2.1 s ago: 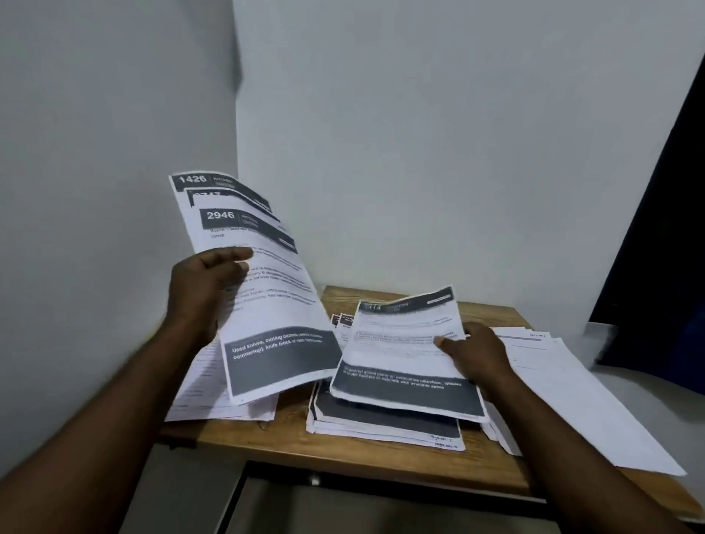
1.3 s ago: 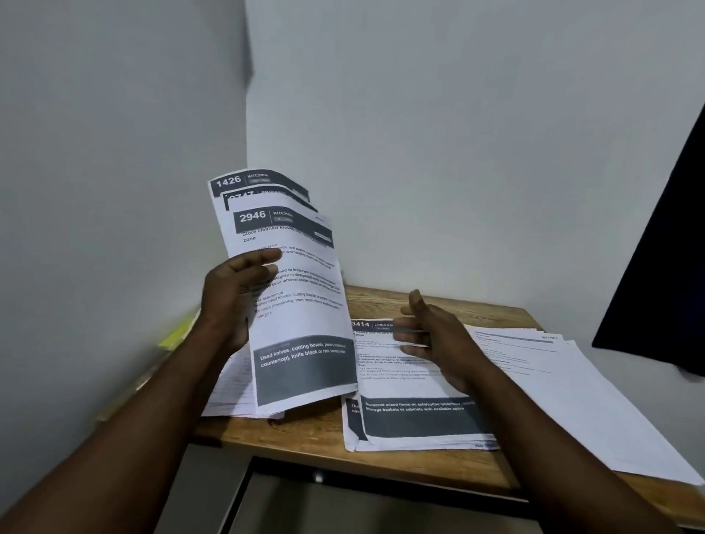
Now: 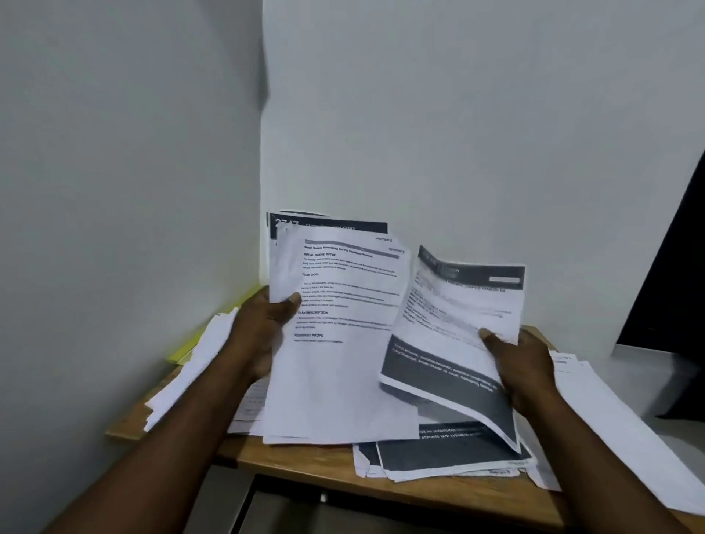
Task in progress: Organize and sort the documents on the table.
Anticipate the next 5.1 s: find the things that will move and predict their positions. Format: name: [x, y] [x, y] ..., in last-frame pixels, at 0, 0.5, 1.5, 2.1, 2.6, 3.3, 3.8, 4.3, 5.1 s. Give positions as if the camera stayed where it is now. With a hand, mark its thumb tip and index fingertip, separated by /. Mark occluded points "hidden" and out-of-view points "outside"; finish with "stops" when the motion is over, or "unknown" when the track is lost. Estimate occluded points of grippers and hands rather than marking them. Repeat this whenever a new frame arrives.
dark-banded sheet 2946: [457, 339] [429, 394] [429, 406] [456, 434] stops
white printed sheet with thin header: [339, 330] [309, 314] [336, 340] [415, 350] [461, 336] [566, 370] [562, 418] [610, 468] hidden
white printed sheet with thin header: hidden hidden hidden hidden [382, 357] [412, 333] [466, 362] [517, 375] [576, 422]
dark-banded sheet 2747: [322, 225] [278, 210] [313, 233] [345, 248] [370, 250] [353, 238] [419, 255] [483, 264] [422, 247]
left hand: [299, 298]/[301, 285] [263, 285]/[265, 270] [290, 303]/[293, 292] [364, 319]/[365, 317] [372, 322]/[378, 313] [358, 299]/[359, 295] [417, 323]/[419, 314] [465, 326]/[467, 328] [408, 305]/[413, 302]
right hand: [482, 327]/[490, 331] [444, 368]/[458, 359] [421, 378]/[445, 346] [448, 338]/[459, 333] [508, 331]/[502, 344] [603, 367]/[613, 377] [589, 405]/[624, 396] [544, 367]/[555, 356] [578, 389]/[605, 370]

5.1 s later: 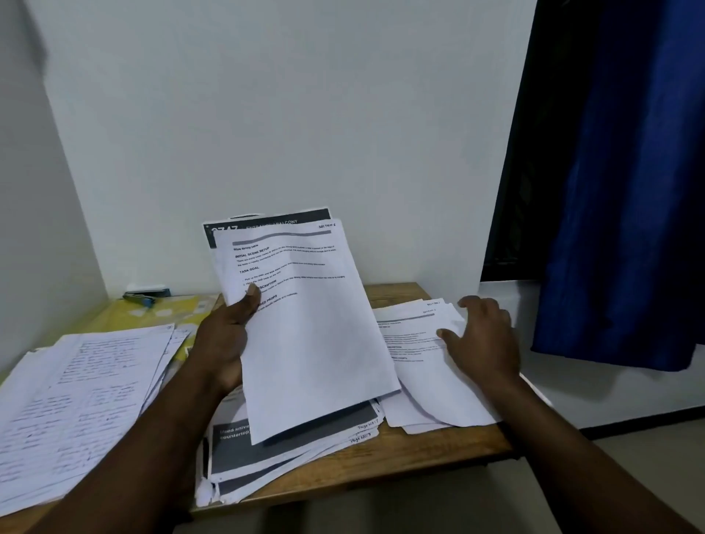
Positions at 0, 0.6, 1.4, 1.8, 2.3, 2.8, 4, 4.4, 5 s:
white printed sheet with thin header: [434, 363] [490, 373] hidden hidden hidden hidden hidden hidden hidden
white printed sheet with thin header: [308, 325] [350, 327] [436, 322] [446, 356] [446, 369] stops
dark-banded sheet 2747: [264, 221] [267, 267] [260, 306] [307, 326] [323, 335] [335, 337] [310, 334] [273, 313] [370, 296]
dark-banded sheet 1426: hidden hidden hidden hidden hidden [285, 226] [224, 277] [185, 254] [190, 356]
left hand: [259, 289]/[268, 284] [290, 291]/[304, 291] [213, 288]/[218, 283] [266, 313]/[273, 302] [283, 316]/[290, 309] [302, 308]/[304, 304] [237, 317]/[259, 310] [209, 304]/[232, 302] [133, 350]/[138, 327]
right hand: [438, 332]/[457, 309] [382, 307]/[393, 302] [468, 305]/[474, 306] [462, 328]/[476, 323] [457, 346]/[475, 326] [367, 324]/[377, 305] [345, 312]/[349, 308] [310, 291]/[309, 287] [398, 285]/[403, 284]

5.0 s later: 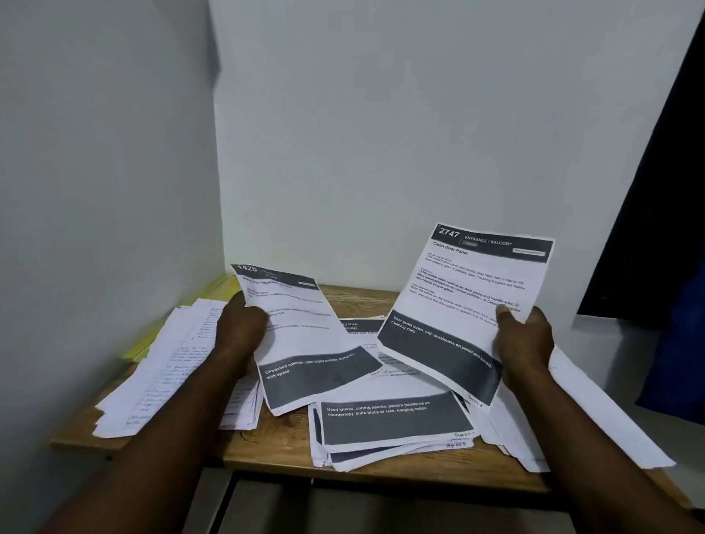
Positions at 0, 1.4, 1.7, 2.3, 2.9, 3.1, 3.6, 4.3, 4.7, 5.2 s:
dark-banded sheet 2747: [468, 310] [418, 358] [378, 379] [367, 384] [379, 378] [381, 378] [385, 378] stops
dark-banded sheet 1426: [300, 336] [334, 386] [307, 392] hidden hidden hidden hidden hidden hidden hidden
left hand: [259, 321]/[262, 303] [315, 348]/[314, 322] [301, 351]/[301, 339] [328, 358]/[311, 345] [327, 360]/[330, 321] [341, 369]/[339, 333] [361, 362]/[351, 340] [382, 367]/[362, 346] [375, 371]/[359, 345] [375, 373]/[355, 338]
right hand: [501, 304]/[506, 304] [446, 338]/[447, 338] [404, 357]/[414, 346] [390, 365]/[412, 338] [400, 347]/[408, 341] [402, 357]/[412, 348] [399, 368]/[412, 345] [408, 369]/[420, 353] [412, 369]/[422, 360] [418, 367]/[426, 360]

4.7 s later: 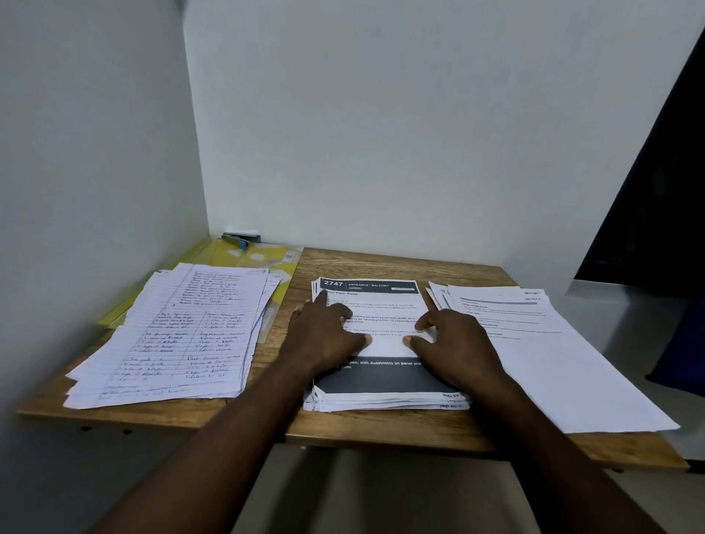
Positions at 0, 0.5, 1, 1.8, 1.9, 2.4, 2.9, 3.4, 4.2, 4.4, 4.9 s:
dark-banded sheet 2747: [381, 341] [383, 343] [381, 346] [368, 358] stops
stack of handwritten lined pages: [178, 336] [178, 336] [178, 336] [198, 334] [201, 333] [201, 329] [226, 279] [320, 293] [355, 312] [354, 312] [356, 319]
handwritten two-column lined sheet: hidden hidden hidden [205, 334] [206, 334] [205, 331] [230, 261] [321, 284] [361, 303] [363, 298] [370, 294]
left hand: [370, 337]/[352, 311] [369, 339]/[348, 303] [361, 329]/[351, 310] [173, 325]/[131, 315] [167, 326]/[135, 310] [164, 331]/[150, 329] [205, 296]/[209, 265] [278, 258]/[297, 257] [324, 269]/[328, 257] [331, 278]/[334, 268] [323, 270]/[331, 259]
right hand: [408, 335]/[418, 326] [414, 332]/[423, 325] [413, 332]/[421, 334] [227, 326]/[264, 302] [225, 325]/[264, 302] [231, 329]/[265, 310] [240, 279]/[265, 283] [344, 263]/[341, 249] [378, 279]/[380, 263] [380, 277]/[382, 259] [389, 271]/[389, 263]

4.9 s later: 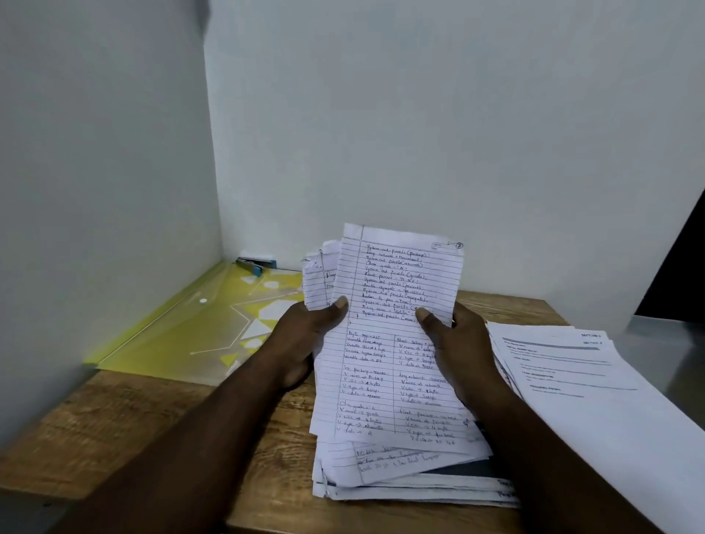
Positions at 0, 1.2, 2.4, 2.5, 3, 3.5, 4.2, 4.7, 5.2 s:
stack of handwritten lined pages: [380, 363] [346, 351] [337, 356] [336, 354] [333, 354] [341, 356] [333, 357] [329, 352] [320, 350]
handwritten two-column lined sheet: [397, 336] [439, 325] [412, 349] [409, 350] [408, 346] [426, 344] [413, 354] [409, 343] [406, 339]
left hand: [343, 305]/[351, 293] [336, 301]/[338, 289] [339, 305]/[344, 294] [335, 307]/[343, 296] [339, 300]/[343, 292] [347, 300]/[346, 289] [330, 291]/[332, 282] [322, 279]/[325, 286] [341, 304]/[334, 309]
right hand: [420, 308]/[420, 298] [471, 305]/[476, 299] [424, 315]/[428, 303] [422, 314]/[426, 304] [419, 319]/[425, 304] [433, 317]/[439, 304] [421, 324]/[430, 305] [426, 317]/[436, 299] [428, 315]/[430, 302]

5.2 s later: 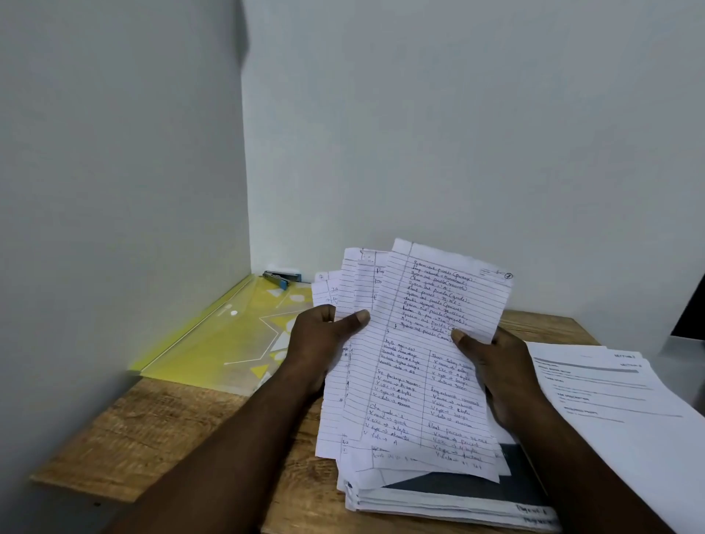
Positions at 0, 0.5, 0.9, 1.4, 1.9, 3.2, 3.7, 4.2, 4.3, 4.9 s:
stack of handwritten lined pages: [347, 363] [362, 355] [354, 358] [358, 361] [370, 355] [356, 355] [349, 361] [342, 359] [342, 359] [381, 350]
handwritten two-column lined sheet: [432, 355] [480, 336] [453, 349] [455, 348] [477, 349] [430, 364] [424, 369] [421, 363] [421, 362] [508, 333]
left hand: [369, 319]/[360, 324] [355, 300]/[346, 303] [351, 306]/[353, 306] [353, 315]/[357, 312] [355, 318]/[353, 307] [349, 303]/[359, 302] [361, 314]/[364, 305] [358, 307]/[361, 295] [359, 308]/[361, 294] [343, 300]/[339, 275]
right hand: [454, 331]/[456, 318] [505, 321]/[516, 315] [475, 328]/[483, 313] [483, 333]/[488, 316] [505, 339]/[508, 327] [453, 336]/[459, 322] [452, 337]/[460, 323] [455, 333]/[464, 313] [456, 332]/[465, 313] [529, 324]/[539, 325]

